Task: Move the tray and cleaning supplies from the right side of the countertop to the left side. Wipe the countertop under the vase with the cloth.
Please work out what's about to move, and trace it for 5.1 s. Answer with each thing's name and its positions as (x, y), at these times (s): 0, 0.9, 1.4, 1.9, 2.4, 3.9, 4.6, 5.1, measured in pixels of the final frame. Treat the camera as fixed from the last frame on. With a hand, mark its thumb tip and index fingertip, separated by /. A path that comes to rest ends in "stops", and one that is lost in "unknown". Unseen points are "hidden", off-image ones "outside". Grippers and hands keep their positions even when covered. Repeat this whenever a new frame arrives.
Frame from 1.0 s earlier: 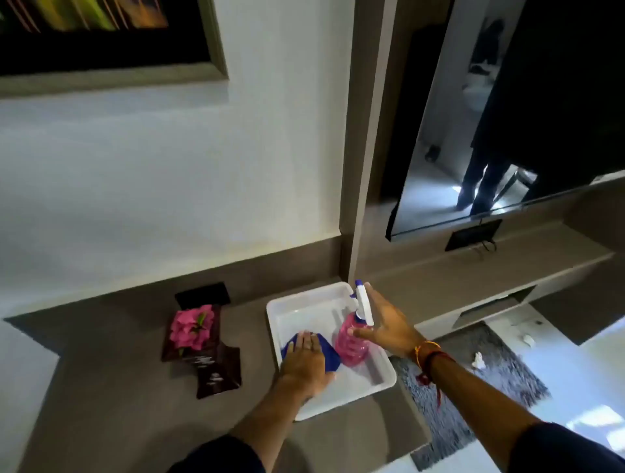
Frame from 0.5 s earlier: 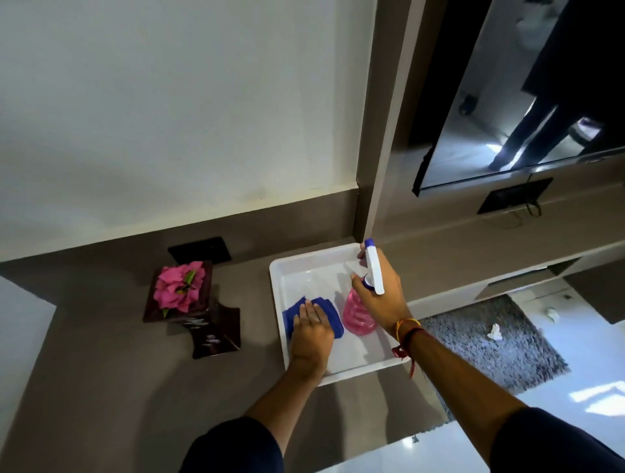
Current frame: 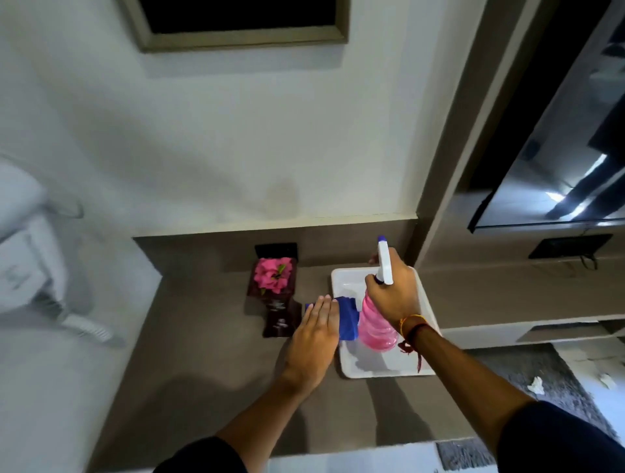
blue cloth: (334, 318) (232, 369) (273, 336) (285, 342) (278, 353) (264, 318) (292, 355) (268, 343)
pink spray bottle: (379, 307) (310, 378) (396, 312) (402, 312) stops
left hand: (326, 344)/(332, 308) (230, 377)/(238, 340) (266, 353)/(269, 318) (275, 354)/(276, 323) (276, 345)/(273, 345) (279, 323)/(253, 327) (295, 362)/(290, 341) (282, 346)/(259, 335)
right hand: (371, 274)/(374, 262) (291, 339)/(295, 325) (389, 294)/(394, 275) (399, 310)/(416, 272) (279, 300)/(289, 251) (285, 301)/(284, 267) stops

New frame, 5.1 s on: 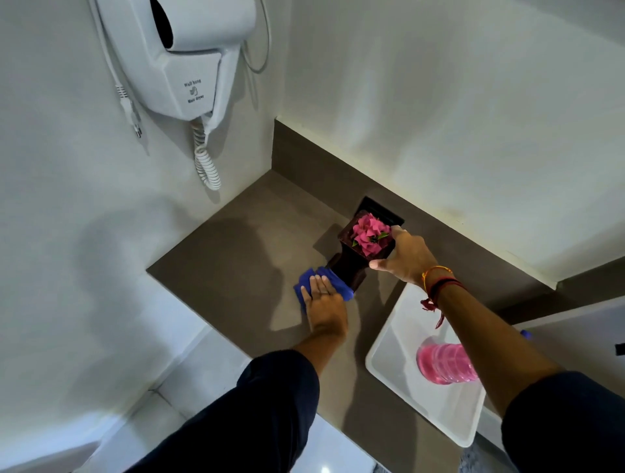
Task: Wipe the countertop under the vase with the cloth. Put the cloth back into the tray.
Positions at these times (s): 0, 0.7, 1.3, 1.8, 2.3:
blue cloth: (323, 287) (320, 271) (336, 294) (345, 311) (416, 336)
left hand: (333, 299)/(320, 275) (320, 272)/(317, 272) (332, 315)/(347, 284) (335, 311)/(332, 304) (401, 354)/(422, 336)
right hand: (369, 266)/(385, 236) (368, 267)/(388, 238) (368, 264)/(387, 238) (403, 265)/(414, 272) (431, 351)/(417, 347)

